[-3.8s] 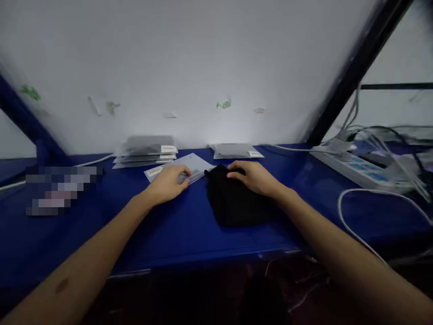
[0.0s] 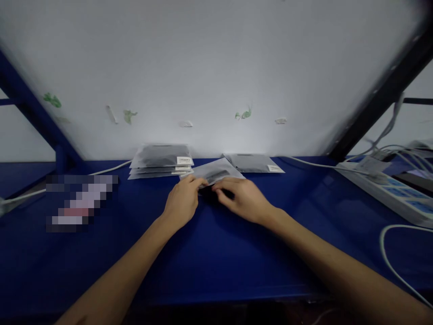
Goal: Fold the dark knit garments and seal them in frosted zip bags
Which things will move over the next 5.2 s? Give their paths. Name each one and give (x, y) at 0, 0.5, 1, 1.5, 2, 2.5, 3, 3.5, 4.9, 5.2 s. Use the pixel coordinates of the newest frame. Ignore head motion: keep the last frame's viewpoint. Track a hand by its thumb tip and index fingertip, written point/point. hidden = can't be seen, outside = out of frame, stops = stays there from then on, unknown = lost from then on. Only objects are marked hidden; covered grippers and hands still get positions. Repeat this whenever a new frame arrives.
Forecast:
black knit garment: (210, 190) (215, 192) (213, 182) (222, 184) (225, 187) hidden hidden hidden hidden hidden
frosted zip bag with label: (212, 173) (214, 176) (211, 181) (221, 183) (223, 183) (231, 180) (220, 175) (221, 194) (218, 210) (216, 209)
left hand: (196, 189)/(209, 186) (214, 201)/(203, 186) (188, 193)/(196, 186) (209, 208)/(220, 191) (205, 202)/(210, 201) (210, 197)/(212, 198) (195, 176)/(196, 178) (220, 204)/(226, 196) (201, 186)/(200, 184) (200, 184)/(192, 181)
right hand: (218, 192)/(211, 195) (233, 189)/(228, 178) (230, 191)/(226, 182) (246, 183)/(241, 176) (241, 187)/(231, 169) (215, 200)/(214, 198) (252, 181)/(251, 181) (270, 178)/(266, 174) (265, 182)/(259, 182) (264, 183)/(259, 183)

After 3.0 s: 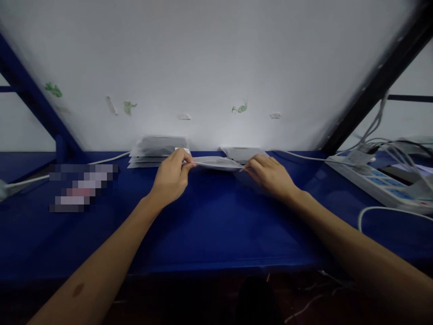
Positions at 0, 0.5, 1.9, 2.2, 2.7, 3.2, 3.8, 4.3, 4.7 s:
frosted zip bag with label: (215, 163) (215, 180) (212, 197) (210, 197) (209, 196) (211, 197) (216, 196) (177, 140) (157, 141)
left hand: (191, 163)/(192, 165) (214, 189)/(221, 183) (197, 175)/(196, 174) (196, 173)/(189, 171) (182, 176)/(181, 180) (182, 174)/(182, 176) (193, 171)/(190, 175) (151, 122)/(150, 123) (133, 140)/(127, 145)
right hand: (245, 170)/(245, 171) (262, 169)/(259, 166) (258, 173)/(252, 173) stops

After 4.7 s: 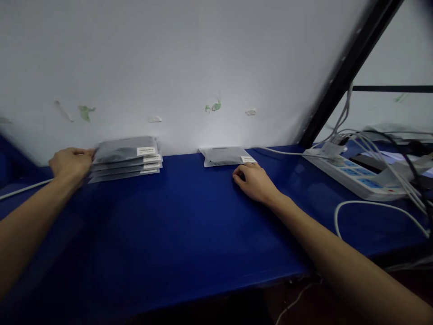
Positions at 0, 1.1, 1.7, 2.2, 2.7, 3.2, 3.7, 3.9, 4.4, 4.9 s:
frosted zip bag with label: (227, 157) (227, 157) (227, 157) (212, 163) (201, 199) (203, 199) (197, 203) (196, 205) (192, 208) (193, 208)
left hand: (96, 151)/(88, 158) (194, 191)/(189, 186) (196, 193)/(191, 186) (193, 185)/(191, 176) (200, 192)/(195, 182) (207, 199)/(201, 178) (207, 201)/(203, 180) (203, 197)/(203, 185) (201, 197)/(200, 186) (201, 197)/(197, 178)
right hand: (235, 176)/(234, 178) (235, 176)/(234, 178) (250, 169)/(257, 160) (233, 173)/(232, 173) (207, 174)/(210, 176) (204, 168)/(209, 174) (236, 216)/(238, 219) (230, 192)/(232, 187) (219, 179)/(220, 175) (219, 181)/(220, 175)

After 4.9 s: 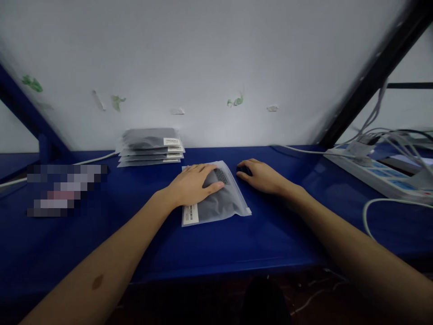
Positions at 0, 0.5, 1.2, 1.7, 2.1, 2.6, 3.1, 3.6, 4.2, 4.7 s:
frosted zip bag with label: (214, 194) (213, 194) (217, 194) (214, 193) (177, 193) (169, 193) (169, 193) (169, 193) (169, 193) (148, 194)
black knit garment: hidden hidden (221, 193) (252, 176) (229, 172) (229, 176) (227, 176) (224, 174) (229, 173) (232, 172)
left hand: (223, 184)/(217, 167) (222, 184)/(217, 167) (226, 184)/(221, 168) (219, 187)/(217, 168) (202, 174)/(203, 172) (213, 180)/(214, 179) (216, 185)/(217, 187) (216, 185)/(215, 188) (225, 192)/(223, 183) (195, 170)/(190, 176)
right hand: (237, 173)/(237, 167) (230, 175)/(228, 174) (221, 178)/(229, 183) (261, 161)/(267, 160) (230, 175)/(231, 174) (228, 173)/(232, 178) (227, 173)/(233, 176) (223, 182)/(230, 178) (236, 163)/(237, 158) (272, 159)/(275, 152)

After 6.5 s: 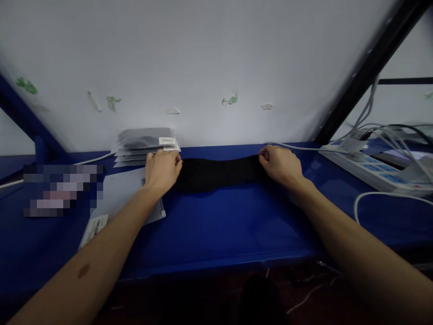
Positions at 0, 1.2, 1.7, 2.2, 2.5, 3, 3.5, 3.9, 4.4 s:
black knit garment: (220, 173) (228, 196) (226, 197) (230, 202) (236, 204) (232, 207) (228, 199) stops
left hand: (181, 160)/(180, 164) (176, 232)/(179, 224) (182, 238)/(185, 220) (186, 251)/(186, 233) (200, 193)/(200, 190) (202, 170)/(203, 173) (202, 169)/(200, 169) (201, 172)/(201, 167) (205, 175)/(202, 167)
right hand: (263, 158)/(260, 156) (301, 228)/(292, 219) (300, 228)/(288, 214) (303, 229)/(295, 220) (290, 182)/(283, 179) (270, 169)/(264, 169) (254, 165)/(250, 165) (257, 167)/(254, 168) (260, 166)/(255, 168)

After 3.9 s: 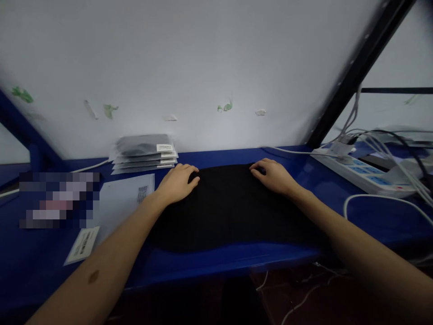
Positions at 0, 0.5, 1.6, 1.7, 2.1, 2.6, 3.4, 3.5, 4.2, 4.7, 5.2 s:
left hand: (198, 177)/(198, 172) (202, 180)/(199, 172) (194, 168)/(194, 169) (194, 170)/(193, 170) (192, 168)/(191, 168) (195, 166)/(196, 164) (199, 178)/(198, 180) (199, 178)/(198, 180) (198, 180)/(201, 180) (178, 218)/(179, 212) (156, 229)/(159, 227)
right hand: (252, 171)/(249, 172) (255, 170)/(250, 172) (250, 164)/(246, 163) (250, 165)/(247, 163) (255, 164)/(255, 164) (259, 158)/(259, 159) (246, 173)/(251, 178) (246, 173)/(250, 178) (244, 174)/(249, 177) (284, 214)/(276, 209) (308, 231)/(296, 229)

